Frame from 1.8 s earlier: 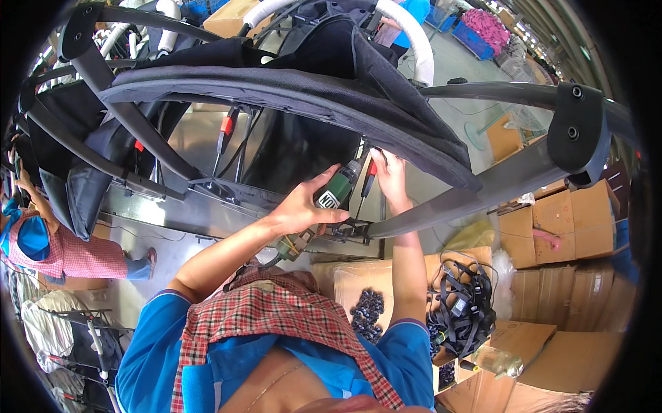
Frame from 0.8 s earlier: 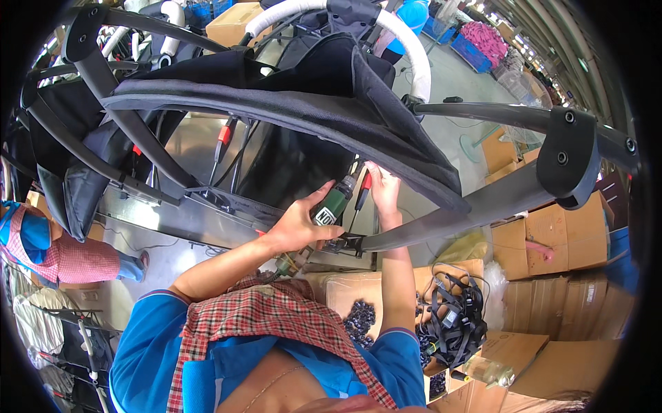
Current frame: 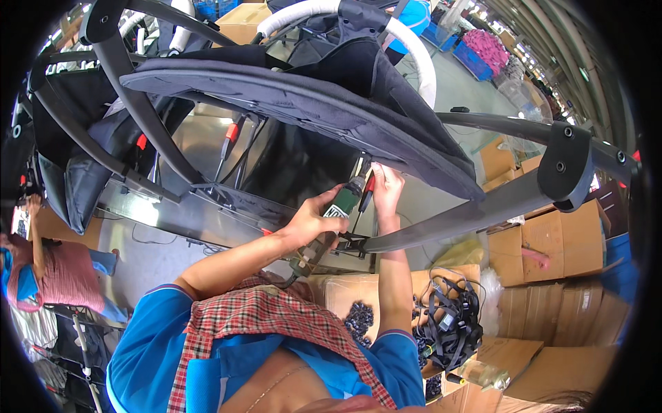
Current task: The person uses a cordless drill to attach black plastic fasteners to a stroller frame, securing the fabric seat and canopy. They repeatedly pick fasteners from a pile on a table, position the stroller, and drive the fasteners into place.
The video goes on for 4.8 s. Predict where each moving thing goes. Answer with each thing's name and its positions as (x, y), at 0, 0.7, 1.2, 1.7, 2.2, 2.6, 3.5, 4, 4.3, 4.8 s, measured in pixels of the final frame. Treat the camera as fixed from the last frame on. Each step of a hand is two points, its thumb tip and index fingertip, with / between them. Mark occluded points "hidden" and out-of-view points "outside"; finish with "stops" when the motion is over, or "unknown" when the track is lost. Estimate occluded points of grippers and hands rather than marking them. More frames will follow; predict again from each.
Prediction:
green electric drill: (336, 212) (321, 210) (175, 167) (219, 156) (200, 228) (192, 281) (319, 361) (326, 370) stops
black stroller with white handles: (321, 124) (324, 129) (323, 116) (317, 112) (287, 172) (290, 162) stops
left hand: (348, 224)/(345, 189) (330, 222)/(336, 189) (171, 151)/(179, 139) (241, 124)/(242, 148) (217, 123)/(220, 135) (207, 269)/(205, 279) (315, 379)/(333, 349) (319, 391)/(342, 358) (318, 389)/(340, 358) (325, 389)/(344, 359)
right hand: (375, 163)/(375, 161) (377, 169)/(385, 159) (366, 173)/(368, 171) (380, 156)/(374, 164) (357, 179)/(352, 182) (347, 338)/(350, 334) (377, 362)/(376, 362) (372, 365)/(371, 363) (369, 367)/(366, 365) (386, 369)/(391, 367)

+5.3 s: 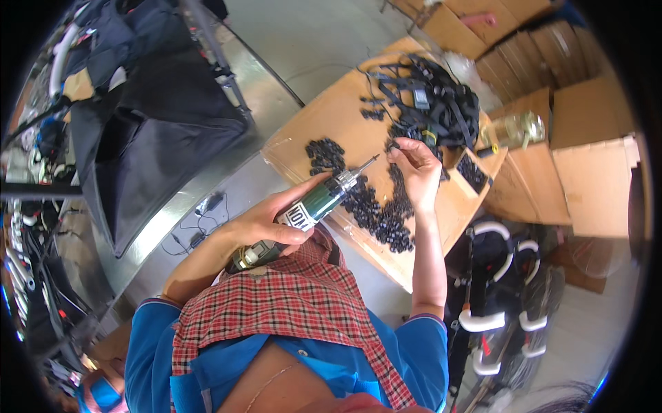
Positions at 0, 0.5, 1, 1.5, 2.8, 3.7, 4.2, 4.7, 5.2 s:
green electric drill: (305, 211) (155, 239) (69, 278) (57, 256) (28, 215) (161, 248) (181, 258) (157, 246) (166, 219)
black stroller with white handles: (145, 108) (145, 108) (161, 88) (11, 204) hidden (123, 97) (84, 191) (48, 250) (48, 250)
black stroller with white handles: hidden hidden hidden (64, 58) (64, 58) (64, 58) (64, 58) (64, 58) outside
small black plastic fastener: (394, 146) (175, 95) (46, 200) (31, 189) hidden hidden hidden hidden hidden
left hand: (305, 242)/(326, 178) (163, 292)/(158, 166) (77, 318)/(66, 234) (59, 289)/(54, 213) (29, 241)/(22, 173) (146, 229)/(151, 220) (164, 244)/(167, 235) (149, 233)/(153, 223) (156, 202)/(167, 210)
right hand: (394, 152)/(396, 142) (190, 116)/(173, 87) (151, 86)/(165, 63) unknown

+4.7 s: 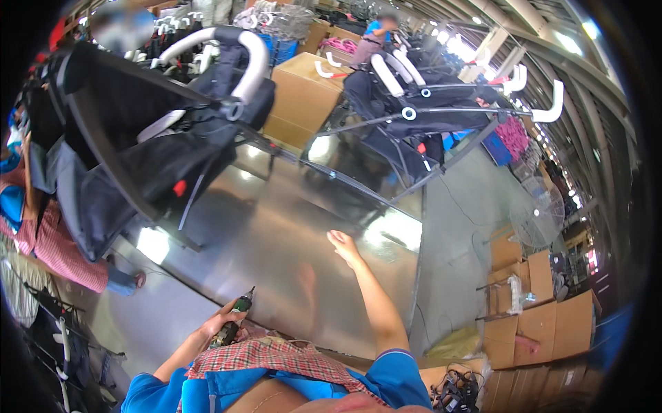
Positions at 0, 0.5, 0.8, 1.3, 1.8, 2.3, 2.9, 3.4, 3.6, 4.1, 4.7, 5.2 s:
green electric drill: (232, 322) (259, 316) (268, 314) (254, 314) (232, 260) (262, 261) (277, 249) (261, 261) (220, 285) (312, 387) outside outside
black stroller with white handles: (419, 119) (417, 122) (406, 119) (397, 167) (361, 268) (381, 252) (384, 230) (363, 262) (366, 285) (366, 279) stops
left hand: (243, 314)/(245, 301) (274, 304)/(260, 303) (283, 300)/(279, 303) (270, 307)/(269, 296) (256, 229)/(259, 217) (290, 233)/(289, 251) (316, 221)/(305, 237) (299, 246)/(295, 248) (252, 258)/(259, 262) (330, 395)/(330, 378) outside outside
right hand: (327, 233)/(330, 230) (463, 150)/(459, 156) (460, 148)/(455, 161) (394, 198)/(393, 220) (481, 318)/(490, 308) (433, 289)/(418, 286) (426, 259)/(416, 264) (429, 285)/(419, 285) (430, 337)/(420, 334) outside outside outside

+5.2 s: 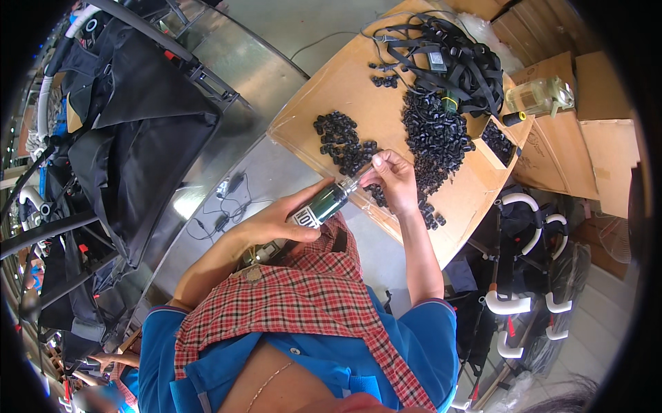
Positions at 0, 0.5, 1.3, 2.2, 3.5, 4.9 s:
green electric drill: (314, 211) (305, 208) (200, 240) (92, 288) (60, 266) (127, 247)
black stroller with white handles: (129, 124) (129, 124) (129, 124) (167, 78) (49, 187) (112, 128)
small black plastic fastener: hidden hidden (248, 95) (60, 232) (20, 227) hidden
left hand: (321, 237)/(330, 181) (305, 231)/(322, 182) (208, 285)/(210, 175) (99, 315)/(82, 250) (65, 289)/(48, 232) (113, 235)/(126, 222)
right hand: (377, 157)/(371, 162) (412, 143)/(411, 137) (256, 108)/(245, 88) (154, 91)/(168, 56) unknown

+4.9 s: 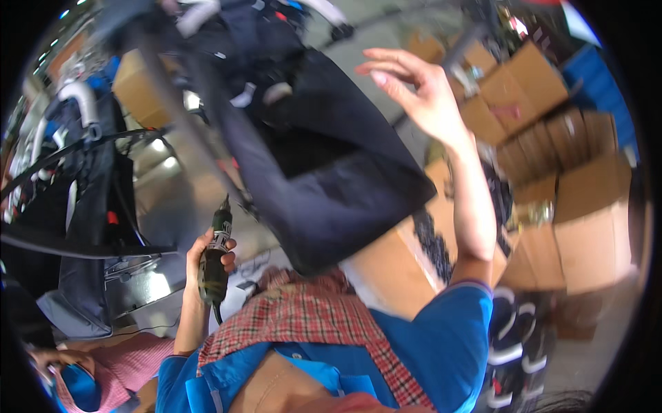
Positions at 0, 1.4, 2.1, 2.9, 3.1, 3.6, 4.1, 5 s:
green electric drill: (216, 253) (439, 267) (437, 268) (345, 279) (211, 270) (177, 176) (180, 169) (266, 288)
black stroller with white handles: (300, 134) (300, 134) (300, 134) (300, 134) (276, 108) (270, 102) (258, 105) (276, 118)
small black plastic fastener: hidden hidden hidden (405, 150) (204, 106) (185, 53) (184, 51) hidden
left hand: (207, 231)/(225, 226) (453, 280)/(438, 253) (449, 281)/(434, 252) (359, 331)/(345, 203) (226, 328)/(208, 186) (175, 213)/(187, 120) (185, 198)/(186, 115) (258, 264)/(254, 259)
right hand: (376, 78)/(370, 56) (460, 246)/(455, 243) (464, 251)/(464, 245) (419, 162)/(403, 131) (246, 41)/(236, 13) (215, 42)/(192, 19) (213, 41)/(194, 19) (409, 83)/(404, 74)

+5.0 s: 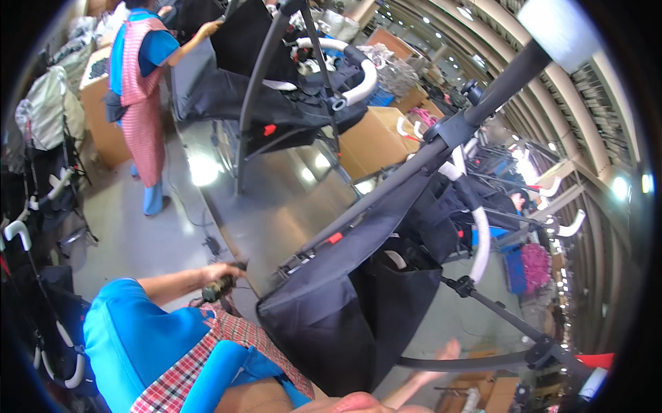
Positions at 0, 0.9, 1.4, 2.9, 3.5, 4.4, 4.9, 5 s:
green electric drill: (221, 283) (215, 258) (249, 260) (246, 243) (311, 224) (315, 228) (275, 222) (263, 224)
black stroller with white handles: (378, 263) (300, 139) (273, 112) stops
black stroller with white handles: (471, 201) (471, 201) (471, 201) (407, 210) (400, 258) (408, 257) (363, 299) (358, 309)
left hand: (245, 274)/(246, 270) (235, 250)/(236, 246) (263, 268)/(267, 261) (271, 240)/(272, 224) (342, 213)/(328, 231) (352, 221)/(340, 232) (313, 234)/(310, 237) (299, 234)/(300, 235)
right hand: (448, 353)/(453, 347) (276, 203)/(306, 211) (322, 216)/(327, 211) (330, 216)/(333, 220) (450, 385)/(452, 376) (417, 311)/(406, 313) (404, 335)/(393, 334) (403, 357)/(392, 355)

